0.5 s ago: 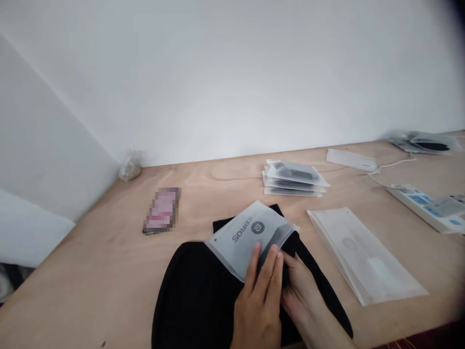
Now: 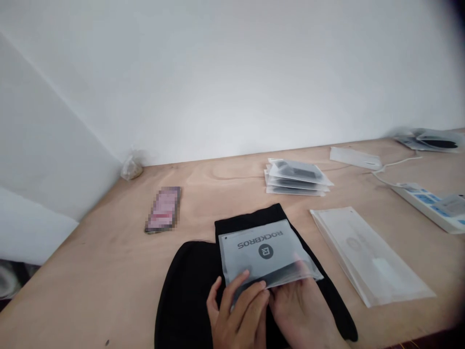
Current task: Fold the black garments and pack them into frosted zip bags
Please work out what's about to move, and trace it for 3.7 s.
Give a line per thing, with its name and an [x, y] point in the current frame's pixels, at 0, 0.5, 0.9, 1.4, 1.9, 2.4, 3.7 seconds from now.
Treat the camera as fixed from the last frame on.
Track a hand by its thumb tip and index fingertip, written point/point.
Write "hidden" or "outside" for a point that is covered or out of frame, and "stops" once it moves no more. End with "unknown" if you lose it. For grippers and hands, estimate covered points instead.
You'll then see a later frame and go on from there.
folded black garment: [266, 262] [263, 264] [256, 262] [253, 264] [253, 265] [256, 275] [256, 274]
frosted ROCKBROS zip bag: [267, 256] [263, 261] [255, 257] [251, 260] [251, 262] [256, 272] [256, 271]
left hand: [262, 300]/[269, 295] [243, 285]/[251, 296] [235, 293]/[240, 297] [206, 307]/[214, 305] [202, 306]/[209, 303] unknown
right hand: [291, 254]/[260, 255] [274, 292]/[260, 274] [241, 270]/[237, 242] [220, 312]/[218, 302] [252, 295]/[251, 303] [302, 299]/[291, 274] [255, 309]/[249, 269]

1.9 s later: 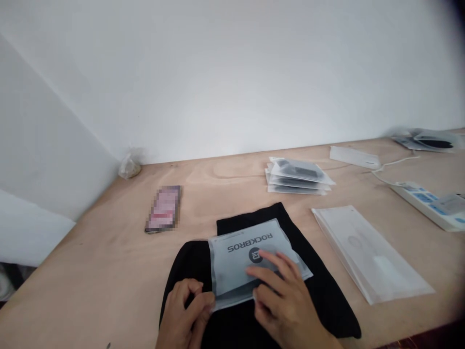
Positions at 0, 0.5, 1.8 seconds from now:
folded black garment: [257, 265] [261, 274] [260, 273]
frosted ROCKBROS zip bag: [257, 262] [261, 272] [260, 272]
right hand: [258, 294]/[257, 302] [307, 298]/[297, 273] [261, 308]/[253, 268]

